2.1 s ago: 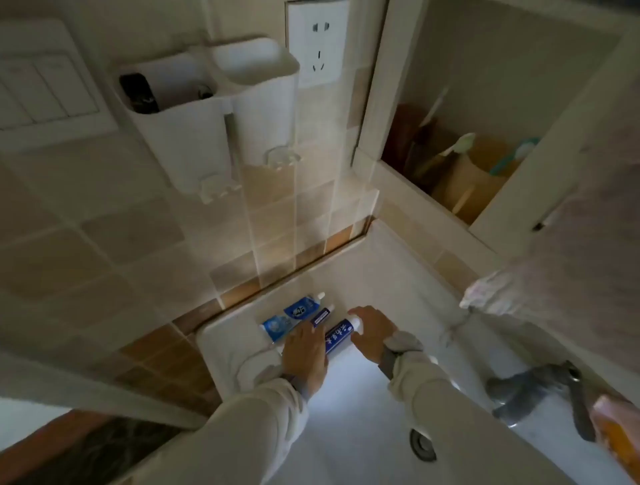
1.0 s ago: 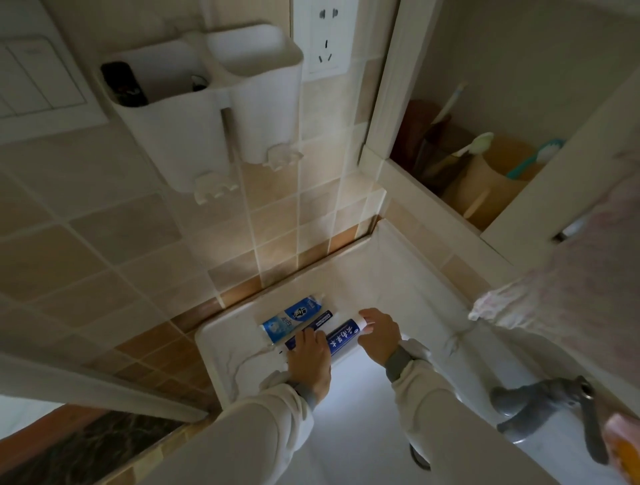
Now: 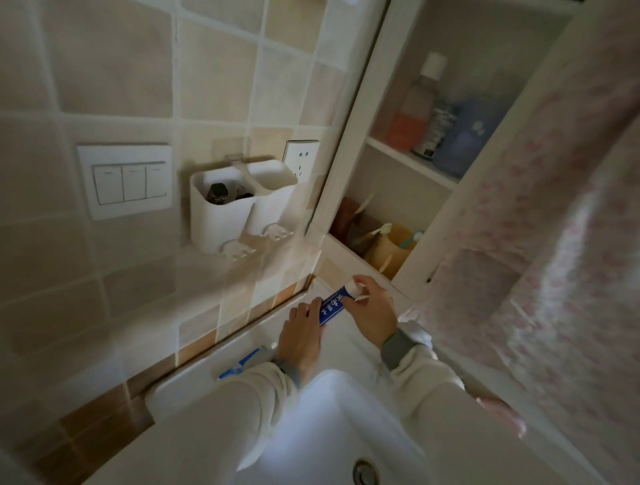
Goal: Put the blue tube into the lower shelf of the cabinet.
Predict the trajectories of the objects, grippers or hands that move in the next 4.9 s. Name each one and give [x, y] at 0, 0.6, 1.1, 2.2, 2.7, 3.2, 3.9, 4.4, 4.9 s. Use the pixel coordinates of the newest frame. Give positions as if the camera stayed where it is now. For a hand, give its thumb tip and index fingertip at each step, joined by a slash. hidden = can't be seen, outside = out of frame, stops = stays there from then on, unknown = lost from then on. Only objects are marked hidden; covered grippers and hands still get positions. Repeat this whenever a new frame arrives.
large dark blue toothpaste tube: [331, 305] [363, 245] [408, 180] [406, 219] [401, 229] [401, 232] stops
left hand: [327, 318]/[318, 294] [360, 262]/[351, 234] [400, 222]/[396, 173] [405, 230]/[409, 221] [396, 234]/[402, 227] [392, 236]/[399, 231] [384, 233]/[392, 222] [352, 241]/[366, 219] [317, 274]/[322, 254]
right hand: [346, 297]/[353, 279] [384, 235]/[397, 235] [440, 164]/[437, 157] [433, 216]/[425, 204] [420, 217]/[417, 218] [420, 219]/[416, 228] [424, 220]/[421, 229] [394, 228]/[389, 234] [339, 260]/[328, 254]

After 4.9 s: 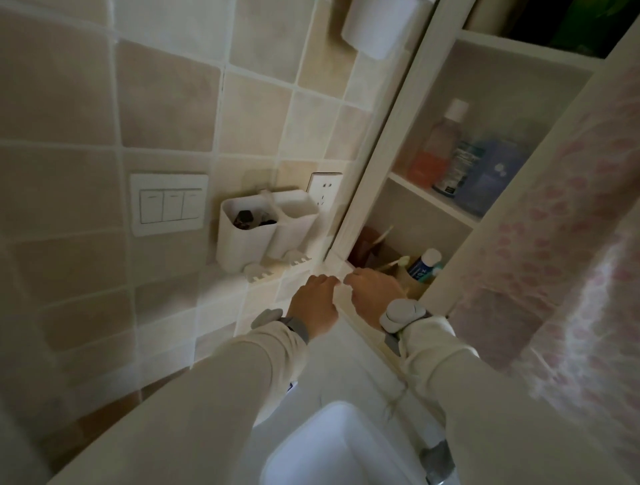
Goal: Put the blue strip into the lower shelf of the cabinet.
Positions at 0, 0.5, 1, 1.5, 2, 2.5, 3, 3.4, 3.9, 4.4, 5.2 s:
slim blue and white toothpaste tube: hidden [281, 393] [281, 393] [275, 399] [276, 406] [283, 393] [308, 350] [340, 317] [348, 273] [394, 231] [406, 230]
left hand: [333, 300]/[339, 281] [285, 356]/[284, 346] [268, 396]/[264, 384] [261, 409]/[259, 395] [259, 414]/[258, 406] [257, 400]/[259, 382] [284, 362]/[290, 342] [321, 326]/[322, 312] [343, 285]/[341, 284] [385, 256]/[389, 240] [394, 268]/[406, 235]
right hand: [355, 288]/[345, 282] [310, 341]/[307, 329] [295, 379]/[290, 367] [286, 394]/[279, 382] [290, 396]/[284, 387] [293, 390]/[297, 380] [328, 339]/[333, 332] [366, 303]/[364, 293] [366, 248]/[365, 250] [420, 211]/[426, 222] [429, 224]/[430, 230]

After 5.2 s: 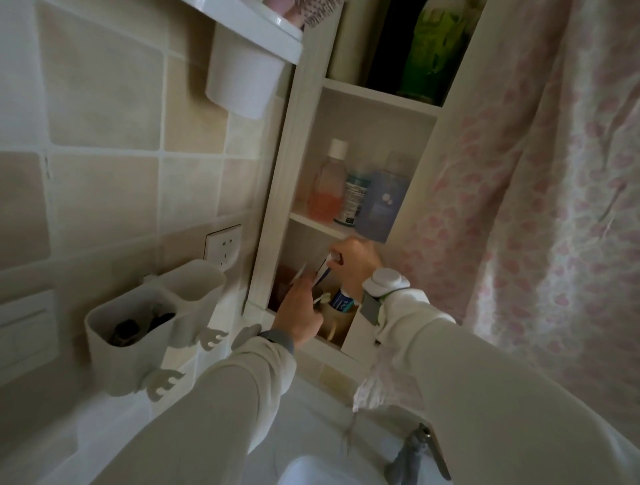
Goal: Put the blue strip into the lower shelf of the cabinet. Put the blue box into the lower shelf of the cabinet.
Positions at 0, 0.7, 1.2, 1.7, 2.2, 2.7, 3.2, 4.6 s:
slim blue and white toothpaste tube: [321, 273] [306, 291] [309, 293] [305, 299] stops
left hand: [318, 309]/[320, 273] [302, 317]/[305, 290] [304, 321]/[305, 290] [292, 329]/[296, 293] [266, 367]/[267, 331] [232, 409]/[235, 382] [206, 468]/[202, 451] outside
right hand: [340, 260]/[342, 268] [316, 278]/[322, 288] [322, 283]/[324, 293] [316, 292]/[318, 299] [287, 329]/[287, 328] [255, 370]/[252, 357] [246, 427]/[240, 412] outside/[209, 464]

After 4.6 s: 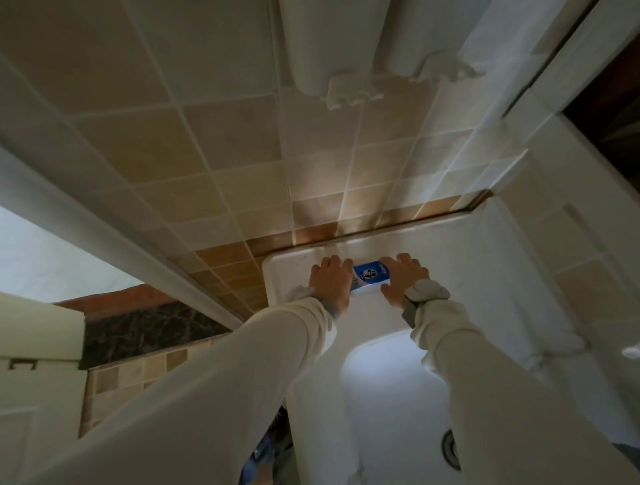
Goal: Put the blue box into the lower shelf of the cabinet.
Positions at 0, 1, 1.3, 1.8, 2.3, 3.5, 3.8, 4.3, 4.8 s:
flat light blue toothpaste tube: [366, 274] [414, 245] [468, 214] [625, 126] outside outside outside outside outside
left hand: [348, 289]/[349, 267] [389, 241]/[391, 232] [437, 213]/[432, 207] [552, 154]/[533, 151] outside outside outside outside [635, 121]/outside
right hand: [384, 284]/[382, 260] [453, 238]/[460, 227] [526, 190]/[529, 192] outside unknown

